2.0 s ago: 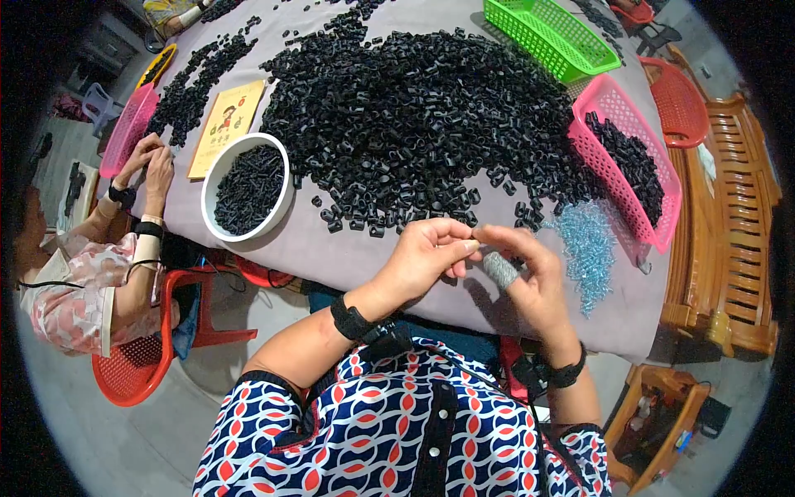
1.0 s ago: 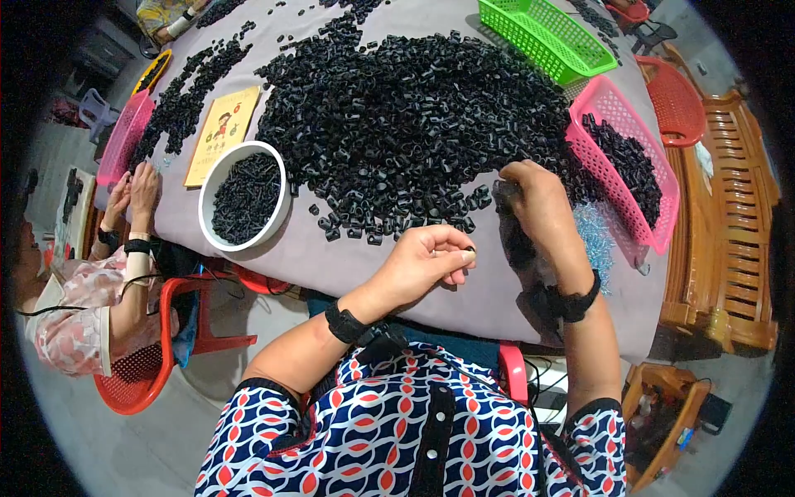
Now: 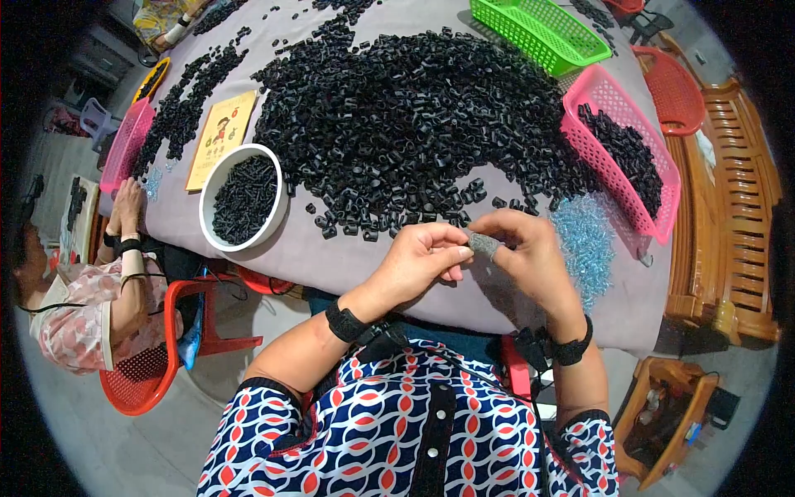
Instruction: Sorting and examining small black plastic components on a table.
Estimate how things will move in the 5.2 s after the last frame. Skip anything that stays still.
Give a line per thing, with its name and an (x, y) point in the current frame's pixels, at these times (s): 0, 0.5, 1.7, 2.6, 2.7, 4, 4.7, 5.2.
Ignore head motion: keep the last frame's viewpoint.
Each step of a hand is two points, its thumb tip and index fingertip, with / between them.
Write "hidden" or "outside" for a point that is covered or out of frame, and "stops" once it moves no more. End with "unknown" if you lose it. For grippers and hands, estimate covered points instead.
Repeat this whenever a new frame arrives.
small black plastic component: (468, 245) (467, 242) (466, 225) hidden hidden hidden hidden hidden
small black plastic component: hidden hidden hidden hidden hidden hidden (490, 238) (476, 259)
left hand: (466, 250)/(473, 247) (460, 244)/(469, 239) (465, 231)/(481, 232) (462, 232)/(472, 237) (461, 232)/(469, 231) (502, 243)/(504, 225) (490, 247)/(489, 230) (475, 271)/(474, 257)
right hand: (490, 247)/(477, 228) (485, 266)/(467, 222) (471, 244)/(466, 212) (543, 219)/(554, 193) (567, 200)/(579, 177) (548, 267)/(540, 234) (536, 269)/(530, 232) (502, 276)/(483, 235)

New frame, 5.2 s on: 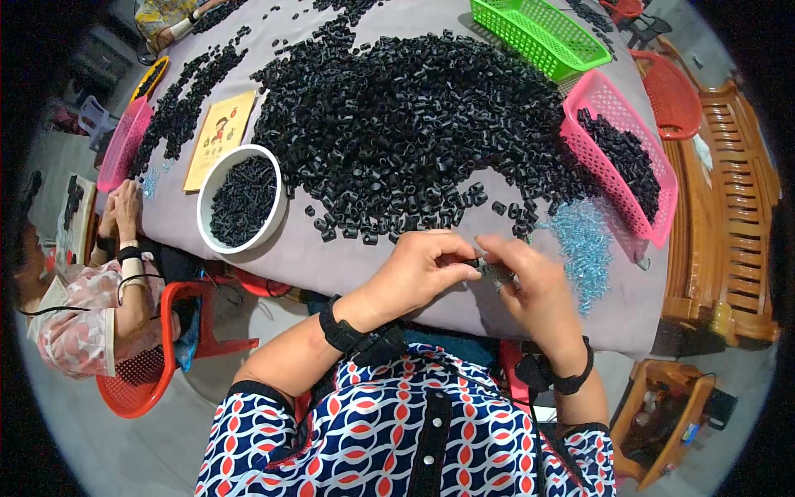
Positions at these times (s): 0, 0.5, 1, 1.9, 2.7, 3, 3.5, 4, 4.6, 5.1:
small black plastic component: (476, 263) (477, 270) (461, 258) (430, 237) (426, 244) (425, 246) (432, 245) (456, 245) stops
left hand: (475, 275)/(474, 261) (476, 279)/(479, 269) (459, 263)/(465, 256) (429, 246)/(432, 235) (427, 253)/(429, 244) (426, 253)/(427, 243) (432, 251)/(436, 243) (452, 251)/(461, 242) stops
right hand: (502, 280)/(484, 240) (503, 282)/(492, 248) (487, 289)/(469, 260) (501, 220)/(483, 199) (498, 227)/(480, 205) (453, 212)/(442, 204) (475, 231)/(464, 215) (478, 251)/(467, 226) (479, 249)/(471, 232) (474, 248)/(465, 237)

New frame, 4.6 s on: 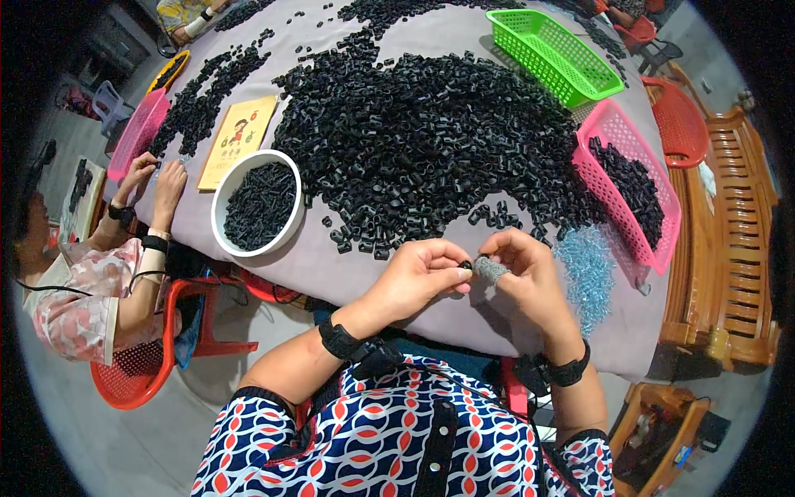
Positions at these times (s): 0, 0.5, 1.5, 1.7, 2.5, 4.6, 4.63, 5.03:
small black plastic component: (466, 266) (468, 263) (481, 242) (481, 241) (487, 244) hidden hidden hidden
left hand: (464, 270)/(470, 264) (466, 268)/(473, 262) (478, 242)/(484, 242) (479, 240)/(483, 241) (484, 250)/(494, 260) (484, 273)/(475, 263) (482, 276)/(474, 267) (472, 285)/(476, 270)
right hand: (489, 270)/(482, 252) (483, 268)/(476, 257) (489, 268)/(487, 232) (483, 263)/(486, 238) (484, 267)/(495, 251) (562, 282)/(564, 276) (558, 282)/(559, 273) (537, 267)/(534, 253)

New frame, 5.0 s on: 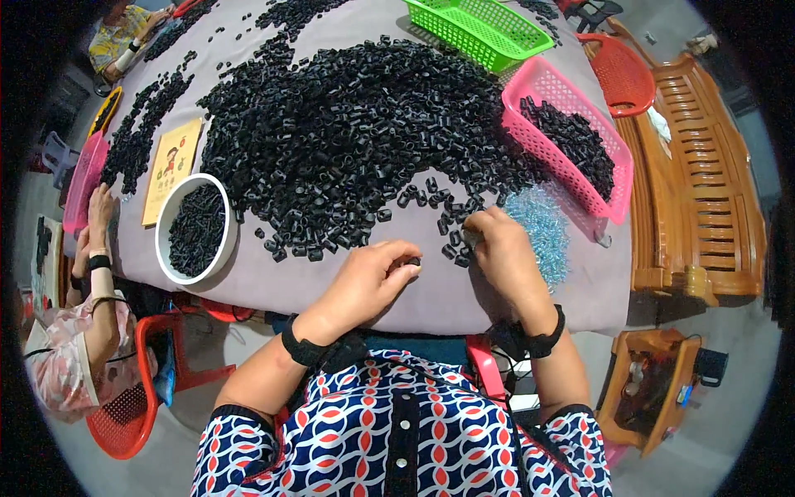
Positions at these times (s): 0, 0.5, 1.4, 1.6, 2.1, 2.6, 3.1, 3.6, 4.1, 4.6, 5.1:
small black plastic component: (414, 262) (408, 260) (407, 259) (406, 259) (406, 259) (407, 260) (410, 262) (419, 266) (424, 271) (432, 268) (405, 251)
left hand: (414, 269)/(416, 253) (410, 267)/(409, 257) (408, 267)/(408, 257) (408, 267)/(406, 255) (409, 267)/(407, 257) (410, 267)/(407, 257) (412, 269)/(410, 258) (421, 273)/(422, 259) (426, 279)/(428, 267) (431, 274)/(438, 265) (409, 261)/(418, 254)
right hand: (482, 238)/(476, 225) (508, 250)/(502, 230) (530, 248)/(523, 218) (513, 254)/(507, 228) (524, 262)/(516, 233) (515, 277)/(507, 243) (515, 279)/(510, 232) (510, 283)/(504, 234) (512, 282)/(508, 230) (455, 280)/(436, 220) (438, 281)/(421, 234)

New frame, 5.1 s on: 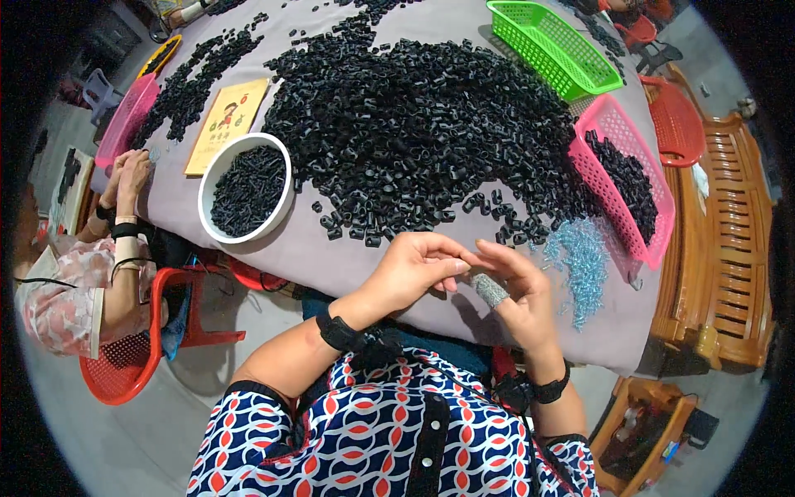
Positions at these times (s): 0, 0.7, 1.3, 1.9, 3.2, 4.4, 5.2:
small black plastic component: (459, 256) (425, 223) (436, 246) (439, 251) (455, 242) (467, 264) hidden
left hand: (462, 266)/(470, 261) (427, 230)/(434, 225) (439, 249)/(446, 238) (441, 259)/(449, 246) (449, 246)/(458, 246) (464, 271)/(460, 281) (442, 242)/(445, 225)
right hand: (487, 291)/(480, 243) (474, 213)/(465, 198) (470, 203)/(459, 193) (472, 218)/(460, 197) (479, 267)/(464, 234) (461, 287)/(475, 268) (602, 229)/(611, 209)

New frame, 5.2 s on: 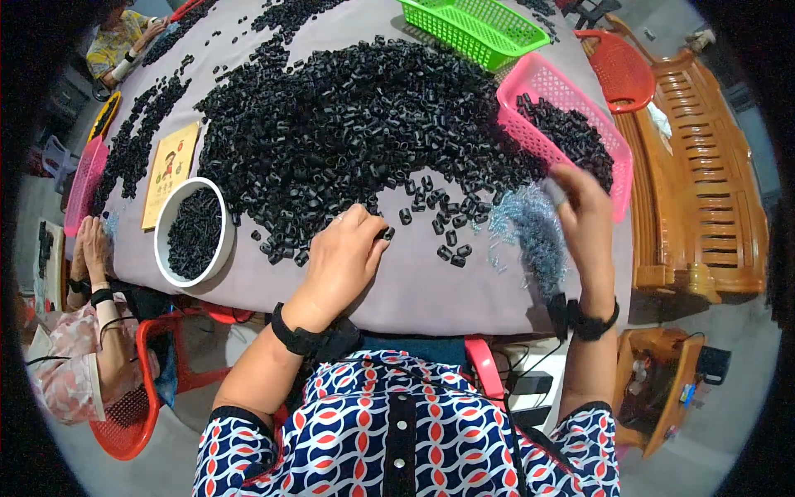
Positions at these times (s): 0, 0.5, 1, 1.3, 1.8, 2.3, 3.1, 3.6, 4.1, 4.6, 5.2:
small black plastic component: (389, 234) (391, 240) (399, 250) (406, 249) (410, 255) (392, 241) (402, 262) (390, 262) (359, 252) (333, 231) hidden
left hand: (383, 243)/(382, 225) (387, 251)/(391, 232) (393, 258)/(400, 243) (401, 258)/(405, 246) (409, 262)/(416, 246) (391, 245)/(395, 230) (399, 265)/(408, 263) (391, 268)/(397, 265) (361, 260)/(363, 258) (330, 237)/(331, 235) unknown
right hand: (552, 193)/(557, 170) (514, 282)/(504, 257) (449, 263)/(420, 242) (442, 257)/(426, 238) (425, 253)/(418, 234) (433, 263)/(414, 235) (428, 263)/(410, 246) (416, 278)/(390, 251) (391, 245)/(377, 230) (394, 242)/(367, 224) (410, 225)/(391, 210)

